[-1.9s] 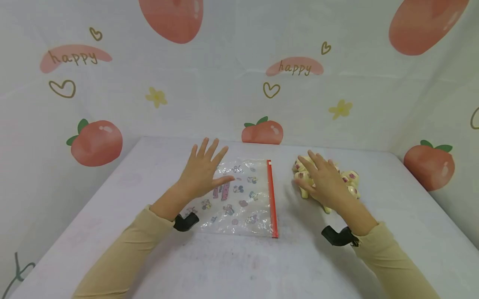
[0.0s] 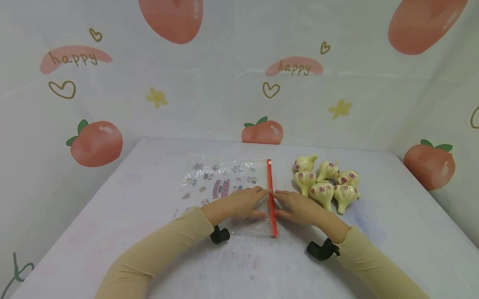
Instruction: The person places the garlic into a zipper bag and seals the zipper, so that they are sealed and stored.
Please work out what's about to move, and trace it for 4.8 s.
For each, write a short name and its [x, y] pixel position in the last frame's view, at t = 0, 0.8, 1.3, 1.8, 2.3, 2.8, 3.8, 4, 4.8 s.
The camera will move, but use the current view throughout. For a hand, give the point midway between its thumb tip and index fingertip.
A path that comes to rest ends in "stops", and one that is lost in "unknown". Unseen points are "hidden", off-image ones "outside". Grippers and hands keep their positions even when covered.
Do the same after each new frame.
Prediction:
left hand: [269, 205] [266, 206] [263, 202] [257, 194] [253, 187] stops
right hand: [271, 205] [268, 209] [269, 207] [270, 208] [270, 208] [271, 206] [291, 186] [300, 183] [320, 182]

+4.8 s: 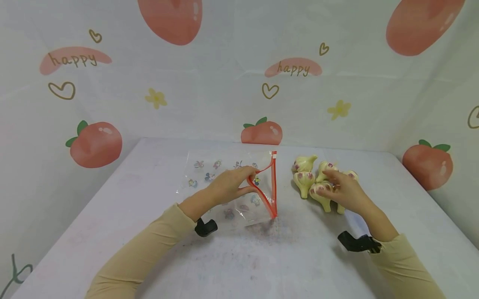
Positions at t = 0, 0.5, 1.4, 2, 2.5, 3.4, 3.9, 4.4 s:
garlic bulb with purple marks: [321, 194] [321, 194] [320, 192] [322, 187] [319, 182] [304, 182] [300, 182] [296, 184]
right hand: [320, 182] [317, 186] [316, 189] [319, 184] [314, 180] [301, 180] [297, 181] [291, 182]

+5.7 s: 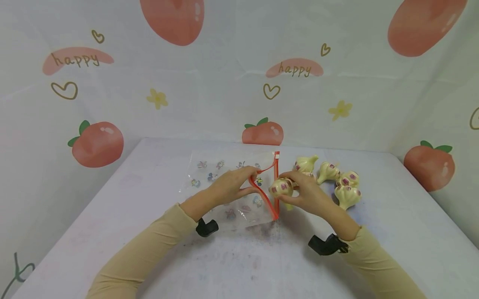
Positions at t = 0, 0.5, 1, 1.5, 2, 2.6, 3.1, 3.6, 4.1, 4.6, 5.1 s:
garlic bulb with purple marks: [282, 189] [278, 190] [275, 192] [273, 193] [271, 193] [268, 194] [257, 200] [257, 200] [258, 197] [258, 193] [249, 191]
left hand: [255, 186] [256, 186] [256, 185] [256, 186] [256, 184] [256, 182] [255, 182] [256, 180] [253, 177] [251, 170] [248, 170]
right hand: [277, 190] [273, 190] [269, 191] [268, 192] [266, 193] [265, 193] [269, 193] [273, 190] [290, 179] [302, 174] [308, 172]

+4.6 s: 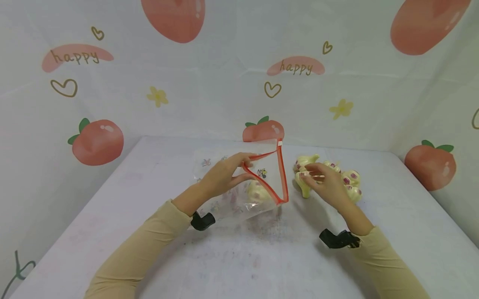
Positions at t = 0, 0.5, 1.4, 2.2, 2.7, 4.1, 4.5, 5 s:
garlic bulb with purple marks: [258, 192] [250, 190] [249, 191] stops
garlic bulb with purple marks: [304, 181] [304, 181] [304, 181] [306, 181] [306, 180] [308, 175] [307, 172] [308, 170]

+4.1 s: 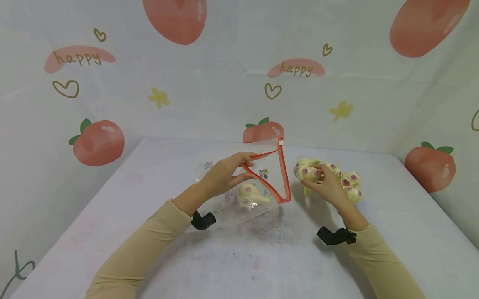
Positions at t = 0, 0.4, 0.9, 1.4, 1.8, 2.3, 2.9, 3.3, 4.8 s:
garlic bulb with purple marks: [308, 175] [307, 172] [308, 170] [307, 170] [305, 170] [302, 170] [297, 172] [294, 173] [281, 181]
right hand: [307, 174] [306, 172] [306, 170] [305, 169] [304, 169] [300, 168] [294, 172] [291, 174] [277, 181]

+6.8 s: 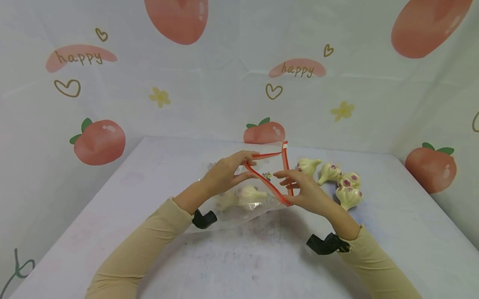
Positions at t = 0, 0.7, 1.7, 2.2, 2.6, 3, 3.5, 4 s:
right hand: [277, 186] [284, 184] [301, 179] [315, 175] [324, 174] [331, 174] [344, 175] [348, 179]

